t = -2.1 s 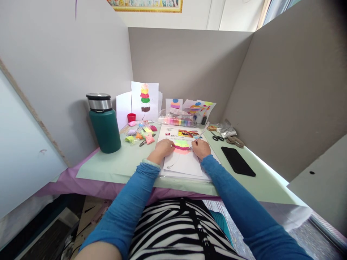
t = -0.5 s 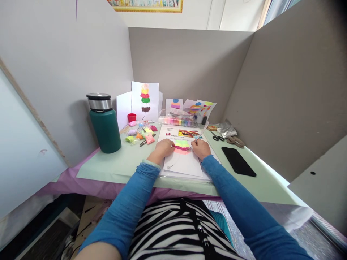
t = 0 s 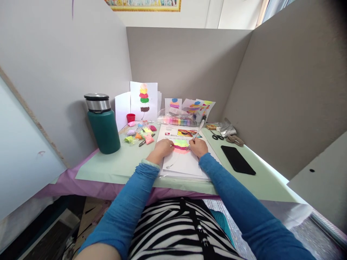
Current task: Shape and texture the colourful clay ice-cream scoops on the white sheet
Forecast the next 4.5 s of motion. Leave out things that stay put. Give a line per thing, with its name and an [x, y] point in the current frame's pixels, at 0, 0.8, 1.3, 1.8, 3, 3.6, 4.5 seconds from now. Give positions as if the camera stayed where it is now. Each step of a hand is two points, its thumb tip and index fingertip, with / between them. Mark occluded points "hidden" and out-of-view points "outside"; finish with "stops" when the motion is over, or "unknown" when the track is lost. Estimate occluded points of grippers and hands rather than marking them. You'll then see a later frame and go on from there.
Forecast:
right hand: [191, 141]/[191, 143] [193, 141]/[192, 142] [192, 142]/[192, 143] [191, 141]/[190, 143] [189, 142]/[188, 144] [187, 146]/[185, 146] [189, 145]/[185, 145]

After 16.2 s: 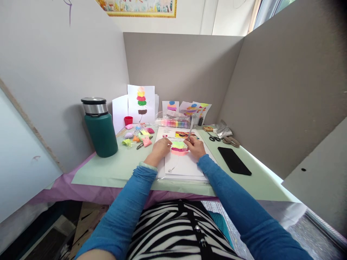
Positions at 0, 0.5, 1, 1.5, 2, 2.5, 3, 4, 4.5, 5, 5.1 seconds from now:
silver metal fork: [190, 134] [180, 137] [166, 136] [165, 136] [171, 138] [171, 138] [171, 137] [171, 137] [166, 135] stops
left hand: [169, 146]/[172, 145] [179, 151]/[180, 149] [170, 144]/[173, 144] [171, 147]/[171, 148] [175, 149]/[176, 150] [176, 149]/[177, 149] [175, 147]/[176, 147] [175, 147]/[176, 147] [173, 144]/[174, 145] stops
right hand: [185, 141]/[185, 142] [177, 146]/[173, 147] [194, 139]/[191, 137] [193, 147]/[189, 141] [192, 148]/[189, 141] stops

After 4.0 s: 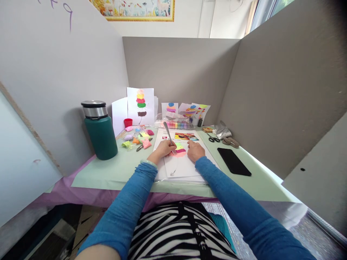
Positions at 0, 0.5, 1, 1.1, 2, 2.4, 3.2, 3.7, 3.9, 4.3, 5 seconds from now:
silver metal fork: [170, 139] [166, 137] [167, 138] [167, 138] [166, 138] stops
left hand: [175, 148]/[176, 148] [173, 145]/[174, 146] [172, 148]/[173, 148] [172, 147]/[173, 148] [171, 146]/[172, 147] stops

